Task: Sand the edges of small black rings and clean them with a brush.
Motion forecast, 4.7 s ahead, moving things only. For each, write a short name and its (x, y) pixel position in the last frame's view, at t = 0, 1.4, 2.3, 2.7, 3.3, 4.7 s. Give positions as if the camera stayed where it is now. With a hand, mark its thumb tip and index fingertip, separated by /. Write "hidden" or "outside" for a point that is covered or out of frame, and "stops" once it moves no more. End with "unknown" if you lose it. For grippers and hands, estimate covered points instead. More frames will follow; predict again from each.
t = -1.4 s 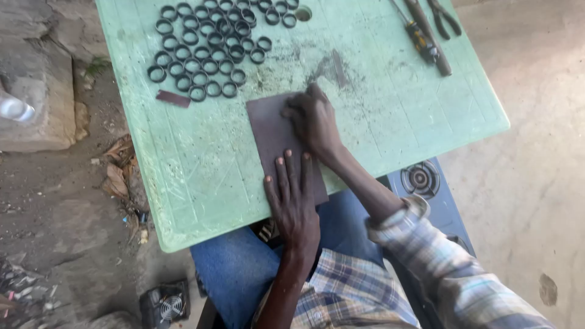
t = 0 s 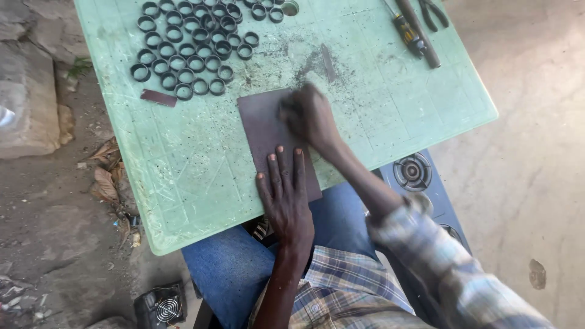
small black ring: (284, 111) (279, 97) (280, 89) (309, 88) (286, 80) (311, 72)
thin metal razor blade: (327, 62) (327, 62) (327, 62) (327, 62) (324, 44) (316, 76)
left hand: (301, 200)/(297, 151) (301, 201)/(297, 151) (309, 199)/(303, 152) (305, 155)/(277, 103) (297, 94)/(290, 65) (313, 81)/(315, 60)
right hand: (286, 108)/(289, 108) (277, 92)/(277, 91) (282, 86)/(280, 92) (324, 73)/(304, 72) (332, 46)/(341, 44) (318, 79)/(317, 95)

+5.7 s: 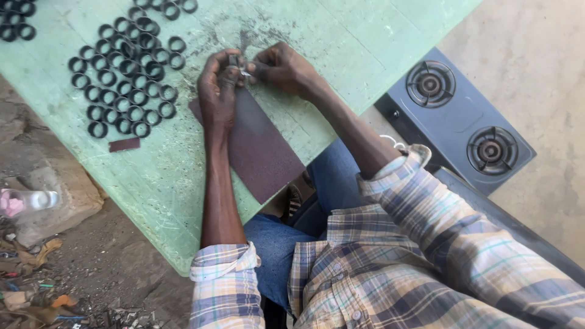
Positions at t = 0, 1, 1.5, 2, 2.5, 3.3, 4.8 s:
left hand: (238, 65)/(240, 54) (236, 64)/(240, 53) (227, 60)/(239, 72) (225, 60)/(238, 69) (233, 60)/(243, 69) (222, 50)/(237, 69) (247, 72)/(234, 59)
right hand: (248, 67)/(259, 80) (250, 67)/(253, 74) (245, 60)/(257, 69) (244, 64)/(252, 77) (246, 67)/(256, 76) (246, 69)/(250, 76) (252, 64)/(255, 74)

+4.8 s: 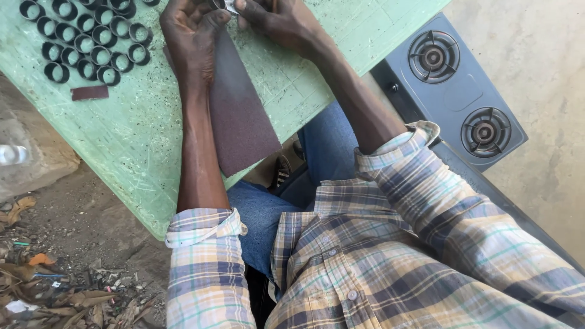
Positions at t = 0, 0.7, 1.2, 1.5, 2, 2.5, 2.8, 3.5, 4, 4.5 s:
small black ring: (222, 4) (227, 11) (230, 16) (231, 18) (196, 7) (199, 24) (203, 25) (198, 19) stops
thin metal razor blade: (231, 6) hidden hidden hidden outside (190, 1) (191, 15) outside outside hidden
left hand: (232, 10)/outside outside/(214, 12) (205, 6)/(214, 19) (208, 2)/(224, 10) (201, 21)/outside (201, 39)/(193, 14) (204, 35)/(197, 12) (198, 31)/(193, 8) (196, 32)/(191, 8) (204, 36)/(183, 12)

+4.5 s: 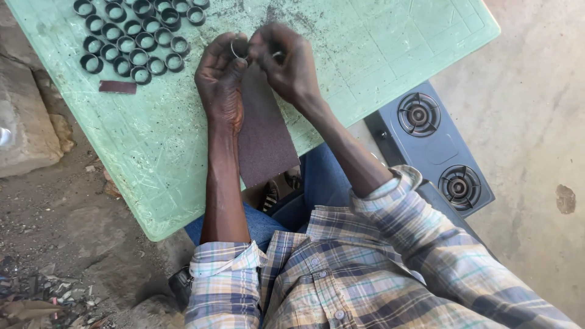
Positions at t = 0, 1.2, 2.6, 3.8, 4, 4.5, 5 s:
left hand: (245, 60)/(230, 38) (260, 64)/(246, 44) (236, 54)/(250, 48) (234, 54)/(254, 57) (239, 53)/(244, 41) (231, 50)/(248, 51) (244, 59)/(243, 42)

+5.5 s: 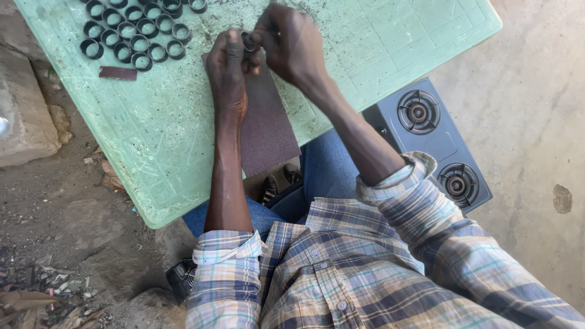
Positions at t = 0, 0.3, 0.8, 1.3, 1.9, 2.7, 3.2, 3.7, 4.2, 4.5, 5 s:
thin metal razor blade: (258, 35) (258, 28) (260, 16) (244, 26) (278, 19) (275, 33) (264, 47) (259, 43) (256, 49) stops
left hand: (231, 36)/(251, 38) (231, 36)/(250, 36) (223, 37)/(247, 36) (245, 45)/(252, 32) (264, 54)/(248, 29) (255, 50)/(251, 31) (260, 52)/(253, 29) (251, 47)/(255, 34) (245, 42)/(254, 32) (243, 39)/(260, 40) (235, 38)/(249, 30)
right hand: (258, 28)/(265, 33) (261, 24)/(264, 30) (264, 16)/(269, 13) (261, 32)/(263, 30) (282, 36)/(284, 37) (278, 37)/(274, 51) (267, 47)/(272, 54) (266, 37)/(270, 41) (260, 41)/(267, 53) (269, 35)/(273, 43) (260, 43)/(268, 52)

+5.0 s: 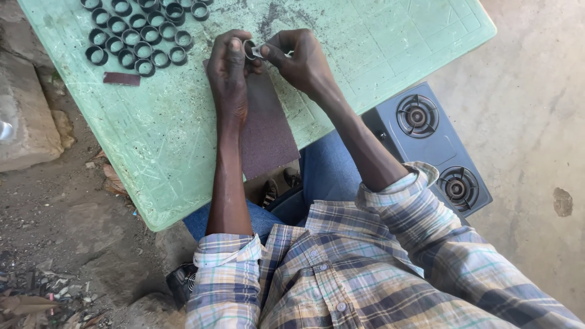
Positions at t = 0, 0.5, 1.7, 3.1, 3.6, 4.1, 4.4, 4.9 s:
left hand: (238, 46)/(251, 38) (256, 55)/(255, 39) (247, 48)/(262, 47) (256, 56)/(252, 37) (247, 55)/(257, 46) (257, 57)/(254, 40) (254, 54)/(260, 45) (249, 54)/(250, 37)
right hand: (261, 50)/(269, 58) (268, 47)/(273, 55) (272, 44)/(274, 50) (264, 45)/(269, 50) (275, 41)/(277, 47) (266, 50)/(273, 56) (272, 46)/(276, 52) (263, 49)/(270, 55)

